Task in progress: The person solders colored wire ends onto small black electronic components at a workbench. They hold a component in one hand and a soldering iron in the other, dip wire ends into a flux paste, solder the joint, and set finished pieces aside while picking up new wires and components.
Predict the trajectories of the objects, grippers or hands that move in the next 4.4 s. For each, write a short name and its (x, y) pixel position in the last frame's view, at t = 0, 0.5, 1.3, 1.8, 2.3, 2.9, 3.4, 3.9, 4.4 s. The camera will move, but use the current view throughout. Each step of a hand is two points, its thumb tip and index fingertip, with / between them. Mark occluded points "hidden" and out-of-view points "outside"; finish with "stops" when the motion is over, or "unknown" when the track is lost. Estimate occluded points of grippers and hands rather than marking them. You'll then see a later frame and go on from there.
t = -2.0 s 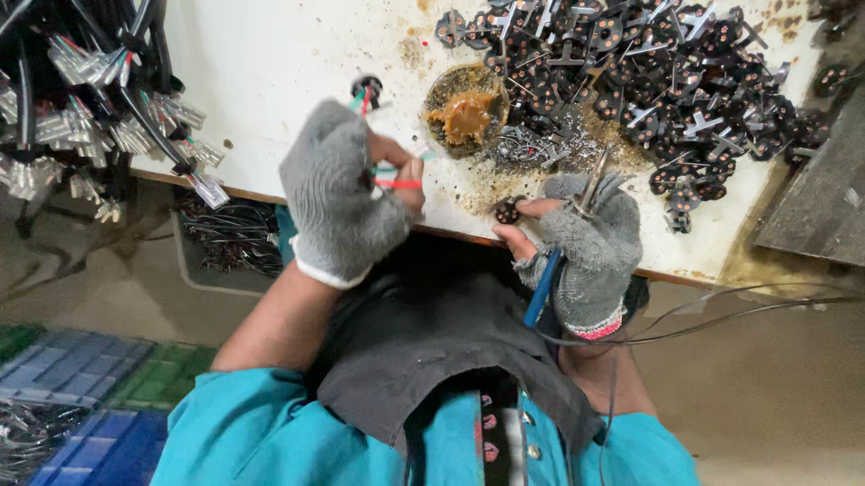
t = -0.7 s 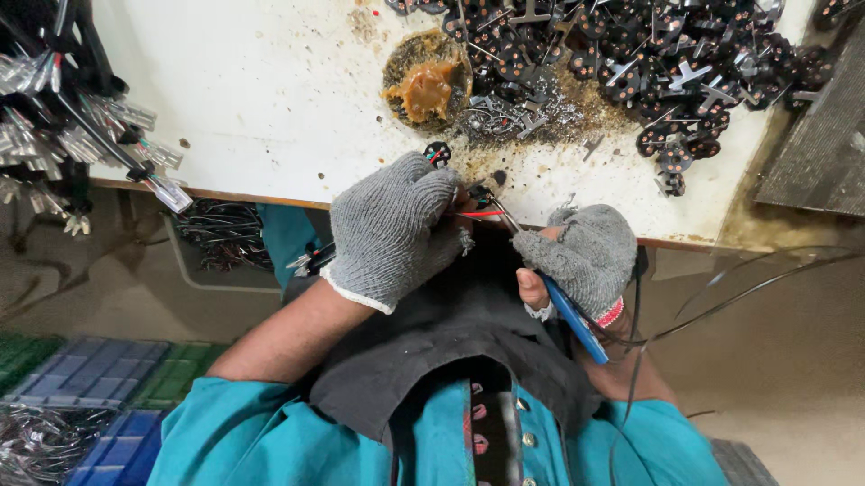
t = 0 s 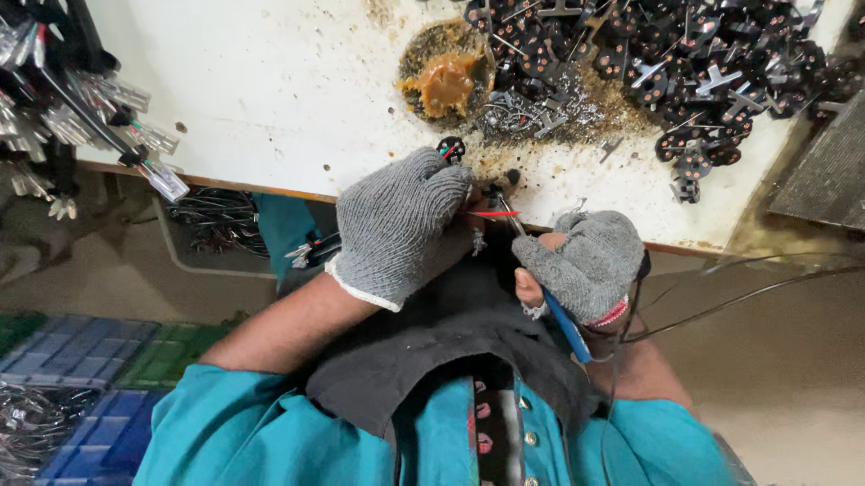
blue-handled soldering iron: (541, 281) (550, 285) (548, 281) (606, 249) (580, 214) (599, 232) (586, 240) (606, 241) (600, 231)
black cable bunch with red and green wire ends: (449, 211) (451, 209) (452, 210) (451, 210) (453, 209) (465, 230) (457, 215) (461, 221) (464, 227)
left hand: (473, 214)/(461, 199) (474, 228)/(465, 201) (477, 225)/(468, 198) (475, 225)/(464, 200) (472, 225)/(463, 196) (481, 247)/(476, 231) (475, 225)/(462, 224) (475, 242)/(471, 232) (477, 259)/(470, 236)
right hand: (513, 267)/(519, 243) (518, 270)/(529, 251) (521, 272)/(532, 256) (561, 260)/(573, 214) (520, 212)/(575, 179) (522, 227)/(535, 214) (494, 248)/(510, 224) (514, 243)/(524, 234) (510, 240)/(521, 224)

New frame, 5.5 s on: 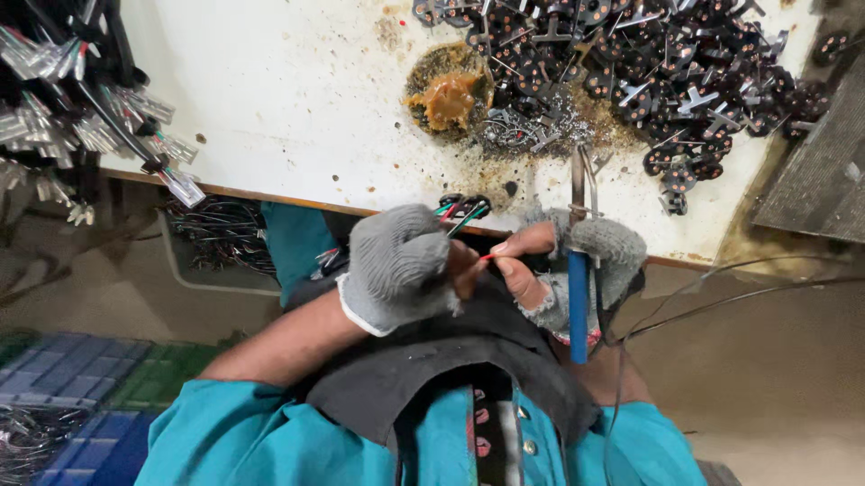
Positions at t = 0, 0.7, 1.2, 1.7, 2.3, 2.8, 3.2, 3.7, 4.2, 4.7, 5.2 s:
blue-handled soldering iron: (577, 257) (594, 220) (594, 221) (591, 221) (590, 224) (572, 250) (540, 256) (547, 240) (530, 239) (529, 239) (538, 289)
black cable bunch with red and green wire ends: (449, 239) (338, 109) (347, 111) (349, 115) (310, 132) (416, 242) (444, 233) (435, 208) (440, 208) stops
small round black component: (474, 207) (370, 41) (374, 42) (382, 57) (348, 75) (467, 217) (496, 230) (481, 200) stops
left hand: (478, 263)/(454, 259) (393, 119)/(366, 119) (397, 117)/(371, 116) (397, 128)/(375, 128) (371, 146)/(347, 159) (445, 285)/(431, 268) (458, 271)/(450, 252) (450, 233)/(441, 213) (456, 236)/(447, 210) (458, 232)/(450, 207) (462, 224)/(458, 197)
right hand: (505, 257)/(513, 249) (524, 210)/(589, 197) (524, 208)/(584, 193) (523, 207)/(576, 196) (522, 210)/(573, 196) (488, 251)/(511, 213) (486, 238)/(490, 213) (475, 231)/(503, 193) (479, 226)/(491, 195) (493, 220)/(491, 193) (503, 299)/(512, 255)

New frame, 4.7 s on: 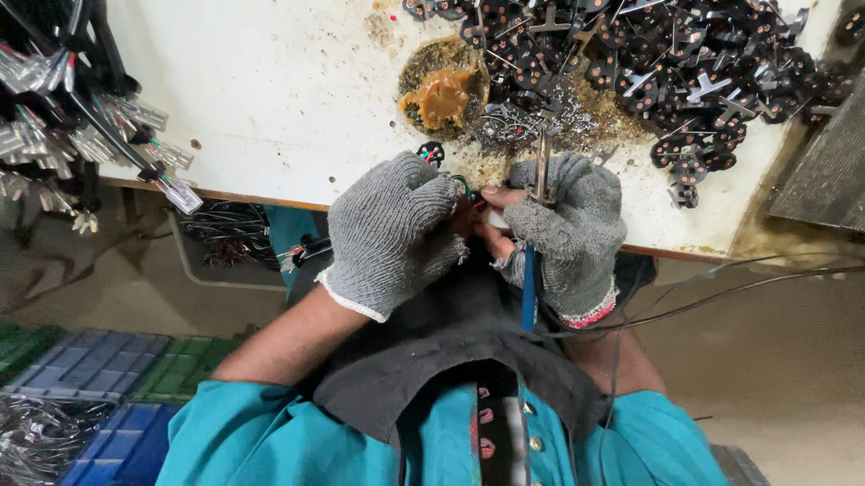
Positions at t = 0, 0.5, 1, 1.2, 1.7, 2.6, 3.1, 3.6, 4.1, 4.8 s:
blue-handled soldering iron: (532, 236) (544, 286) (526, 291) (526, 291) (533, 290) (528, 291) (570, 246) (688, 86) (568, 242) (525, 235)
small round black component: hidden hidden hidden hidden hidden hidden hidden (617, 67) (517, 210) (522, 178)
left hand: (460, 230)/(451, 205) (464, 221)/(458, 194) (464, 219)/(460, 192) (468, 220)/(461, 188) (464, 223)/(459, 194) (468, 217)/(458, 196) stops
right hand: (496, 217)/(493, 190) (508, 297)/(517, 252) (509, 278)/(502, 264) (505, 277)/(499, 264) (509, 273)/(503, 258) (507, 278)/(502, 259) (528, 228)/(553, 222) (609, 67)/(674, 35) (527, 216)/(528, 204) (505, 234)/(505, 212)

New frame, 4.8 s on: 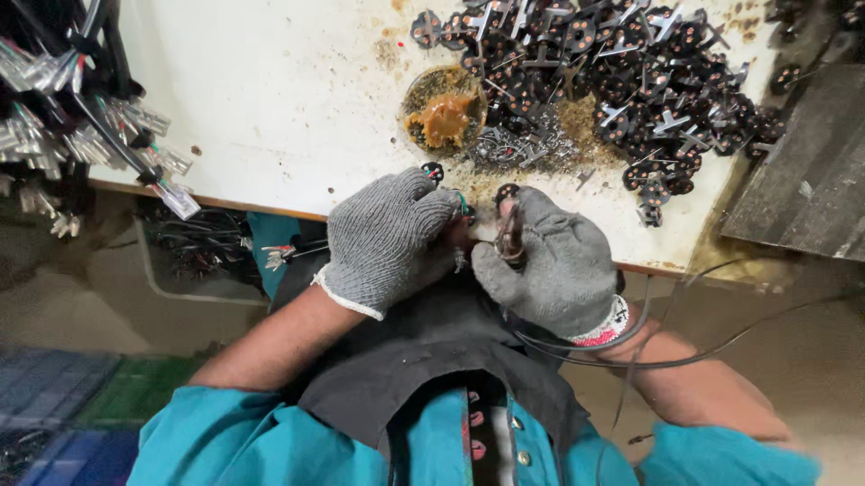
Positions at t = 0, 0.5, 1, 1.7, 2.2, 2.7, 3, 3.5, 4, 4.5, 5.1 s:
blue-handled soldering iron: (511, 250) (549, 251) (547, 263) (548, 275) (541, 274) (559, 246) (540, 241) (532, 247) (597, 271) (569, 271) (573, 271)
black cable bunch with red and green wire ends: (435, 212) (436, 215) (436, 216) (450, 276) (447, 270) hidden hidden hidden hidden hidden hidden
small round black component: (468, 213) (468, 215) (477, 218) (494, 272) (511, 272) hidden hidden hidden hidden hidden hidden
black cable with red and green wire ends: hidden hidden hidden hidden hidden hidden hidden outside (445, 276) (457, 272) (459, 251)
left hand: (457, 232)/(447, 216) (455, 242)/(448, 218) (454, 241)/(451, 218) (447, 302)/(474, 272) (415, 293)/(449, 253) unknown
right hand: (492, 249)/(493, 228) (514, 217)/(518, 208) (488, 250)/(514, 220) (465, 293)/(492, 244) (517, 262)/(493, 247) (523, 224)/(533, 201) (504, 219)/(511, 207) (493, 217)/(502, 191) (510, 274)/(516, 246) (500, 280)/(502, 257) (495, 273)/(503, 257)

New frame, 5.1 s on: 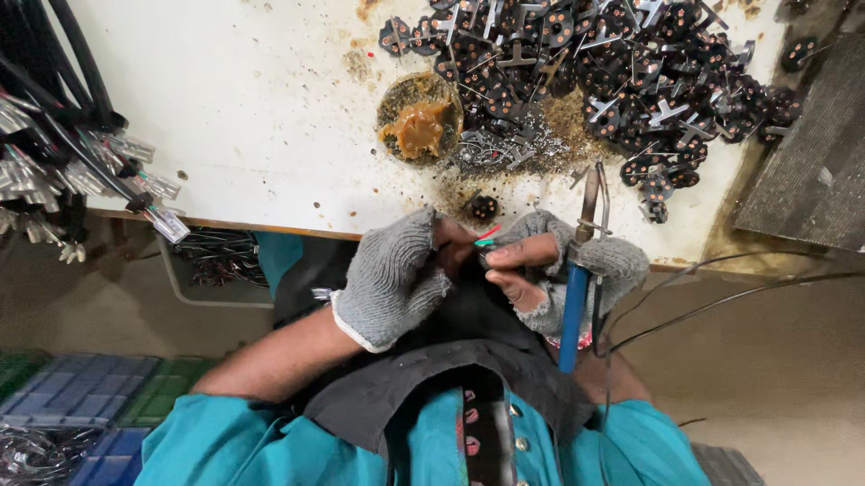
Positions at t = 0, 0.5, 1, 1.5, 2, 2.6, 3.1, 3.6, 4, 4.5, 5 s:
blue-handled soldering iron: (580, 269) (585, 265) (573, 272) (576, 259) (579, 264) (571, 258) (563, 240) (543, 238) (609, 253) (538, 297) (530, 299)
black cable with red and green wire ends: (457, 254) (459, 255) (449, 261) (445, 256) (447, 265) (440, 275) (337, 158) (334, 165) (436, 232) stops
left hand: (452, 264)/(465, 245) (449, 277)/(469, 251) (470, 275)/(469, 253) (464, 267)/(457, 256) (465, 272)/(460, 262) (454, 272)/(443, 262) (385, 153)/(360, 147) (383, 157)/(358, 158) (452, 244)/(446, 225) (451, 242)/(446, 221) (452, 239)/(446, 218)
right hand: (498, 274)/(506, 257) (489, 256)/(485, 235) (499, 269)/(508, 242) (493, 264)/(507, 245) (495, 268)/(497, 261) (500, 263)/(521, 238) (504, 214)/(513, 204) (488, 226)/(499, 200) (536, 286)/(541, 237) (503, 310)/(519, 268) (499, 290)/(501, 266)

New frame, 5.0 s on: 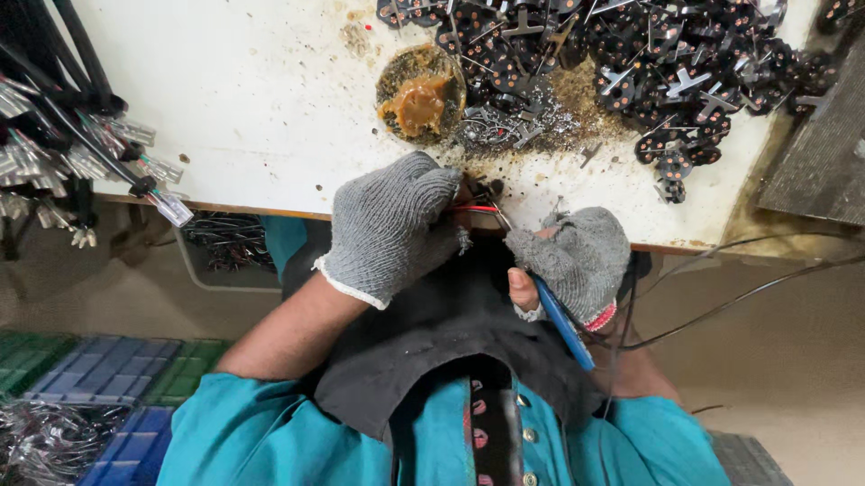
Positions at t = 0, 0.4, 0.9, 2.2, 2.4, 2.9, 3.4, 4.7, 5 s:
blue-handled soldering iron: (539, 283) (530, 284) (549, 282) (546, 281) (601, 251) (581, 222) (586, 231) (612, 237) (614, 235)
small round black component: (480, 192) (480, 192) (480, 192) (480, 192) (480, 192) (479, 193) (477, 181) (326, 71) (327, 61)
black cable with red and green wire ends: (443, 211) (443, 211) (447, 209) (447, 210) (448, 210) (454, 210) (451, 230) (318, 127) (316, 115)
left hand: (458, 222)/(452, 200) (463, 224)/(454, 200) (464, 225)/(453, 198) (467, 229)/(461, 192) (465, 225)/(459, 197) (468, 232)/(458, 195) (469, 245)/(467, 223) (368, 126)/(344, 122) (365, 113)/(342, 110)
right hand: (508, 275)/(510, 251) (510, 273)/(507, 252) (523, 267)/(523, 238) (516, 269)/(528, 241) (553, 272)/(584, 216) (507, 228)/(518, 216) (504, 238)/(522, 220) (536, 207)/(549, 203) (536, 205)/(545, 207)

